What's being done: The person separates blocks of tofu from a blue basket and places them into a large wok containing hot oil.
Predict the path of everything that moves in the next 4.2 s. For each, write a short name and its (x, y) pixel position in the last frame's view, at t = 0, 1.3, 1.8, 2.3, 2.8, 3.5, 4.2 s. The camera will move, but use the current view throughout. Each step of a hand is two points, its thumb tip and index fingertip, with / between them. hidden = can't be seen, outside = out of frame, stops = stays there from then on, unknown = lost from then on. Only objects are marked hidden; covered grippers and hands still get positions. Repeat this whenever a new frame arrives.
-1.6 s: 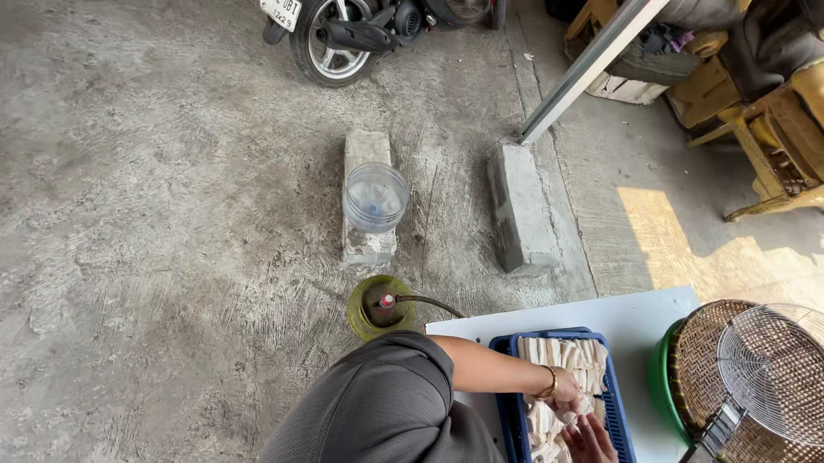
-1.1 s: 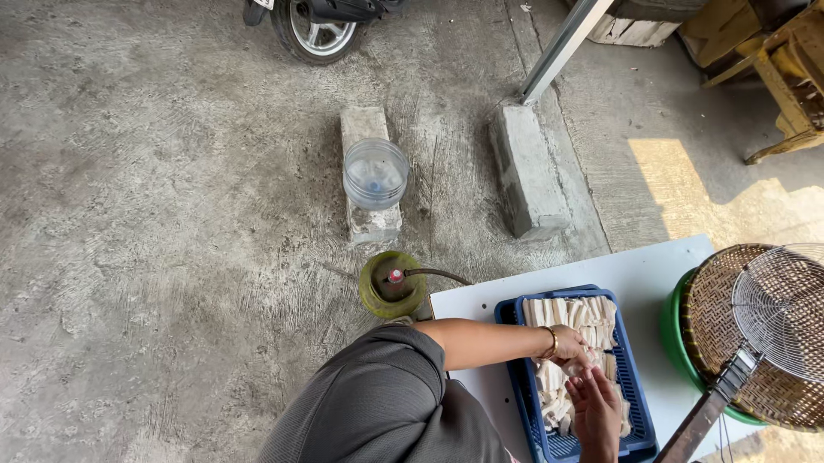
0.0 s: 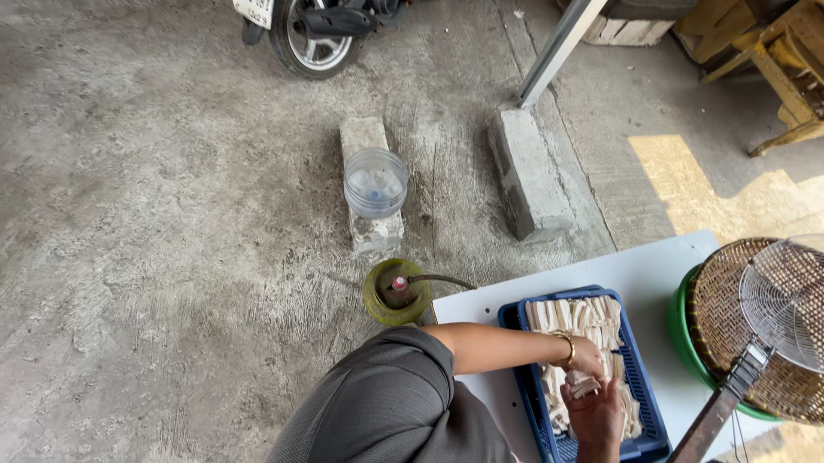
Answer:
handful of white tofu strips: (587, 383) (585, 380) (564, 357) (563, 364) (568, 368) (577, 381) (572, 371)
left hand: (601, 382)/(596, 378) (592, 371)/(592, 360) (580, 355)/(580, 345) (570, 353)/(564, 344) (577, 361)/(582, 345) (591, 371)/(598, 362) (597, 368)/(603, 360)
right hand: (617, 382)/(589, 368) (592, 379)/(594, 368) (578, 351)/(577, 343) (573, 359)/(573, 350) (587, 365)/(578, 354) (594, 380)/(588, 362) (609, 370)/(587, 343)

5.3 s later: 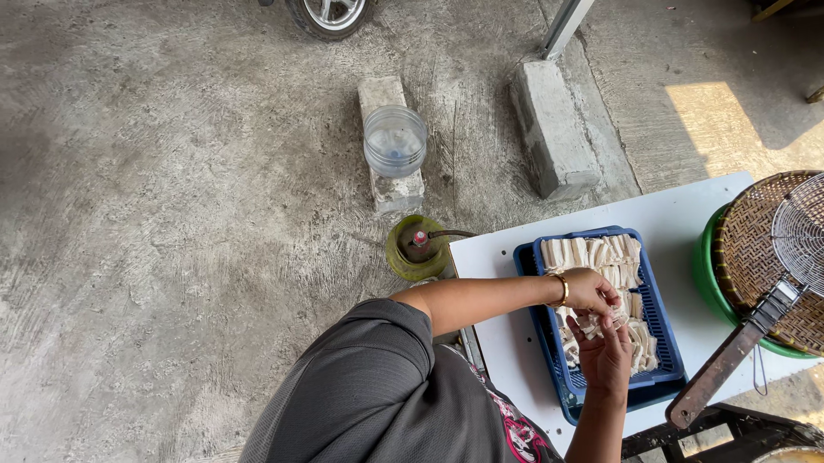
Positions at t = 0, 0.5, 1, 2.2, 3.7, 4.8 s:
left hand: (608, 316)/(616, 305) (601, 307)/(602, 297) (594, 297)/(604, 269) (288, 267)/(256, 248) (301, 317)/(280, 310) (304, 317)/(284, 310)

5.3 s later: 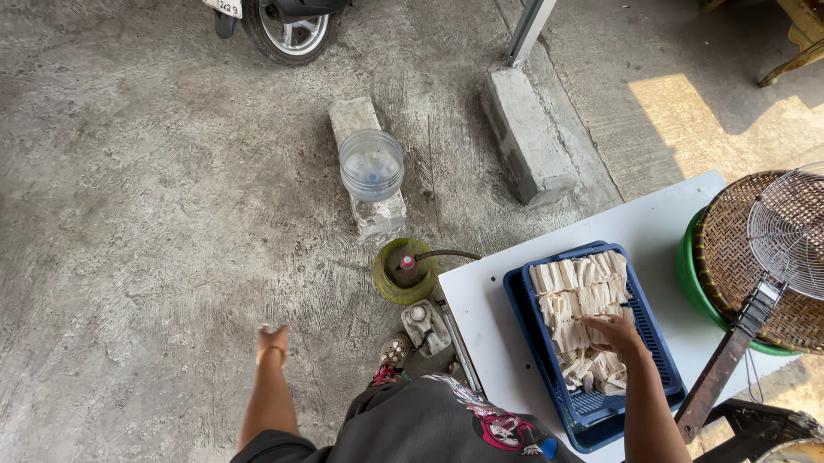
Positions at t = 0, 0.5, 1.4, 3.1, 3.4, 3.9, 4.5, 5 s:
handful of white tofu strips: hidden hidden hidden (586, 321) (588, 354) (609, 357) (587, 356) (580, 351)
left hand: (280, 326)/(255, 323) (117, 195)/(75, 179) (494, 298)/(499, 281) (204, 9)/outside (288, 32)/outside (550, 320)/(555, 294) (599, 346)/(598, 353) (598, 350)/(578, 324)
right hand: (577, 319)/(586, 322) (587, 322)/(603, 320) (554, 329)/(577, 319) (572, 322)/(595, 314) (590, 329)/(590, 330) (624, 346)/(610, 337) (596, 350)/(587, 344) (601, 352)/(600, 342)

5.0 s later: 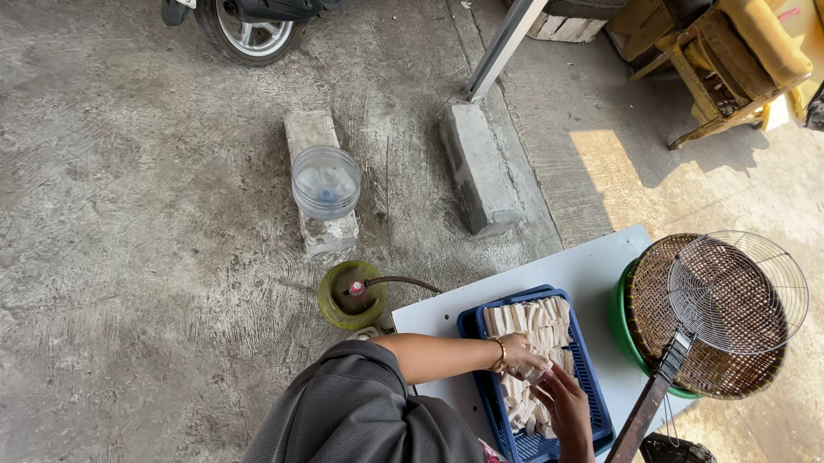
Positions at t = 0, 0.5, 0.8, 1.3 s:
left hand: (549, 369)/(528, 344) (536, 364)/(526, 337) (540, 361)/(521, 352) (542, 352)/(534, 356)
right hand: (551, 371)/(549, 362) (544, 367)/(542, 346) (538, 366)/(540, 347) (546, 365)/(546, 347)

